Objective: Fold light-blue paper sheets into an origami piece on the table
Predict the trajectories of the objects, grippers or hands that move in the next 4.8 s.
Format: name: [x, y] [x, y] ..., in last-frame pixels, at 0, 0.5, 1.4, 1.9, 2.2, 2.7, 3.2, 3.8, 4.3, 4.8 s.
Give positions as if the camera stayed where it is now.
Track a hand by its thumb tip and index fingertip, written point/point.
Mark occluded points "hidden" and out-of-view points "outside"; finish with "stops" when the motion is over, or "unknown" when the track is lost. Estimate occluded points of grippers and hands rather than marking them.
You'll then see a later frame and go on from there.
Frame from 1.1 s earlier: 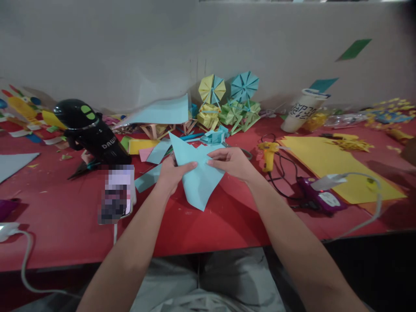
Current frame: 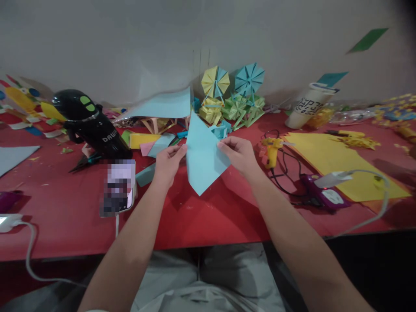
light-blue folded paper sheet: [205, 159] [205, 151] [206, 149] [206, 158] [204, 161] [203, 163] [203, 165] [202, 167] [198, 168] [198, 171]
left hand: [190, 146]/[187, 149] [193, 152]/[188, 159] [191, 154]/[189, 160] [196, 155]/[192, 161] [195, 154]/[189, 161] [191, 152]/[188, 158] [191, 153]/[188, 154] [187, 153]/[183, 145] [182, 147]/[178, 142] [181, 148]/[180, 146]
right hand: [218, 144]/[220, 149] [220, 141]/[222, 146] [222, 141]/[223, 146] [218, 145]/[221, 150] [215, 149]/[218, 153] [214, 152]/[217, 156] [212, 153]/[216, 157] [212, 153]/[215, 157] [209, 155]/[213, 159] [207, 156]/[212, 161]

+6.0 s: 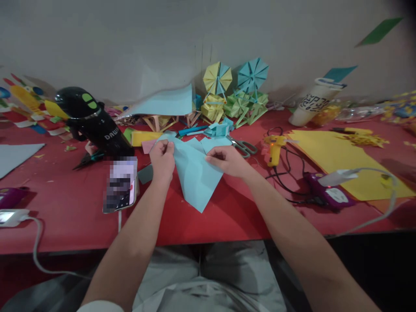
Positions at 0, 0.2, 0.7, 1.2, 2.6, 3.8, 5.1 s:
light-blue folded paper sheet: [198, 173] [197, 174] [199, 177] [200, 181] [205, 147] [205, 166] [196, 174]
left hand: [173, 143]/[173, 147] [172, 143]/[171, 146] [171, 140]/[172, 145] [169, 137]/[171, 144] [191, 147]/[188, 155] [190, 157]/[190, 161] [190, 157]/[193, 159]
right hand: [205, 159]/[208, 162] [206, 159]/[209, 163] [206, 163]/[211, 166] [208, 167]/[211, 169] [220, 144]/[223, 147] [211, 156]/[213, 153] [213, 158]/[210, 161]

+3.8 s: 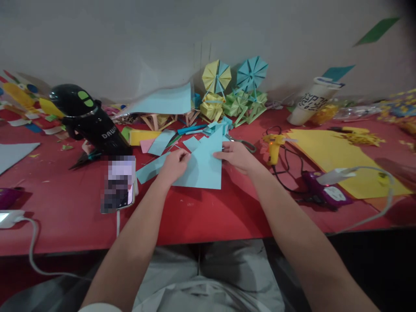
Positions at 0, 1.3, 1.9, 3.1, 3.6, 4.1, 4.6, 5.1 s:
light-blue folded paper sheet: [205, 166] [195, 173] [195, 159] [207, 152] [198, 150] [195, 147] [202, 152] [218, 167]
left hand: [189, 156]/[190, 161] [189, 156]/[193, 159] [177, 150]/[180, 152] [181, 144]/[179, 148] [178, 139]/[172, 142] [181, 143]/[172, 139] [186, 146]/[182, 140] [190, 146]/[197, 163]
right hand: [210, 156]/[213, 152] [212, 157]/[209, 160] [223, 143]/[222, 146] [221, 139]/[216, 138] [214, 171]/[209, 162] [232, 136]/[214, 124] [211, 148]/[217, 152] [214, 155]/[219, 156]

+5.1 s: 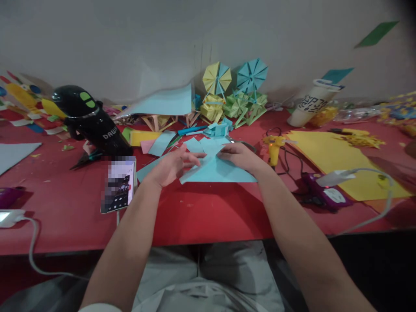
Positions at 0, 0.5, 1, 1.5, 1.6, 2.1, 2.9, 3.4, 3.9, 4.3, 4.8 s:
light-blue folded paper sheet: [218, 168] [206, 179] [197, 174] [197, 174] [197, 174] [196, 174] [197, 174] [206, 162] [211, 154] [209, 156] [209, 171]
left hand: [190, 146]/[197, 164] [207, 169]/[203, 164] [202, 163]/[198, 161] [202, 160]/[198, 159] [201, 160]/[198, 159] [201, 160]/[198, 160] [203, 163]/[198, 161] [198, 159]/[194, 162] [190, 154]/[188, 156] [185, 155]/[185, 155] [190, 157]/[188, 160]
right hand: [214, 156]/[219, 157] [206, 164]/[200, 162] [211, 167]/[209, 165] [209, 169]/[212, 169] [209, 169]/[212, 169] [209, 169]/[212, 169] [207, 166]/[212, 171] [212, 153]/[215, 158] [220, 146]/[224, 151] [217, 149]/[222, 154] [211, 159]/[215, 154]

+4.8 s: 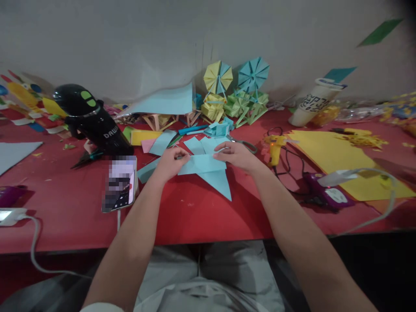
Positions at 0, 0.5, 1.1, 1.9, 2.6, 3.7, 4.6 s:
light-blue folded paper sheet: [210, 171] [218, 189] [200, 169] [208, 177] [215, 163] [208, 173] [213, 191]
left hand: [191, 157]/[189, 160] [202, 167]/[204, 170] [180, 154]/[182, 156] [198, 163]/[199, 164] [185, 159]/[185, 162] [193, 151]/[190, 146] [202, 167]/[202, 170]
right hand: [212, 158]/[216, 154] [205, 170]/[206, 174] [227, 159]/[230, 164] [208, 163]/[207, 164] [220, 152]/[219, 152] [214, 161]/[210, 155] [207, 170]/[209, 174]

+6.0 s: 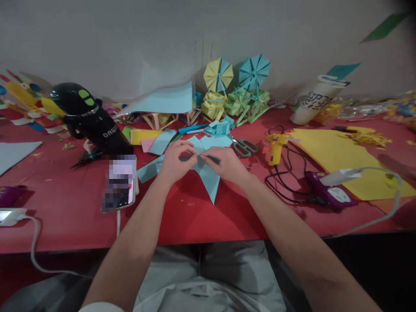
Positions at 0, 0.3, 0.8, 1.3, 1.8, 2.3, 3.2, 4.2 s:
light-blue folded paper sheet: [207, 173] [207, 162] [218, 142] [197, 166] [203, 170] [204, 172] stops
left hand: [195, 155]/[196, 157] [187, 153]/[188, 154] [185, 150]/[184, 150] [194, 160]/[198, 141] [193, 165]/[200, 158] [199, 169]/[200, 157] [198, 165]/[202, 155] [200, 165]/[202, 156]
right hand: [202, 157]/[198, 160] [208, 153]/[203, 156] [230, 131]/[227, 133] [204, 151]/[206, 154] [218, 154]/[220, 155] [214, 154]/[216, 158] [216, 155]/[218, 160] [216, 162]/[226, 167]

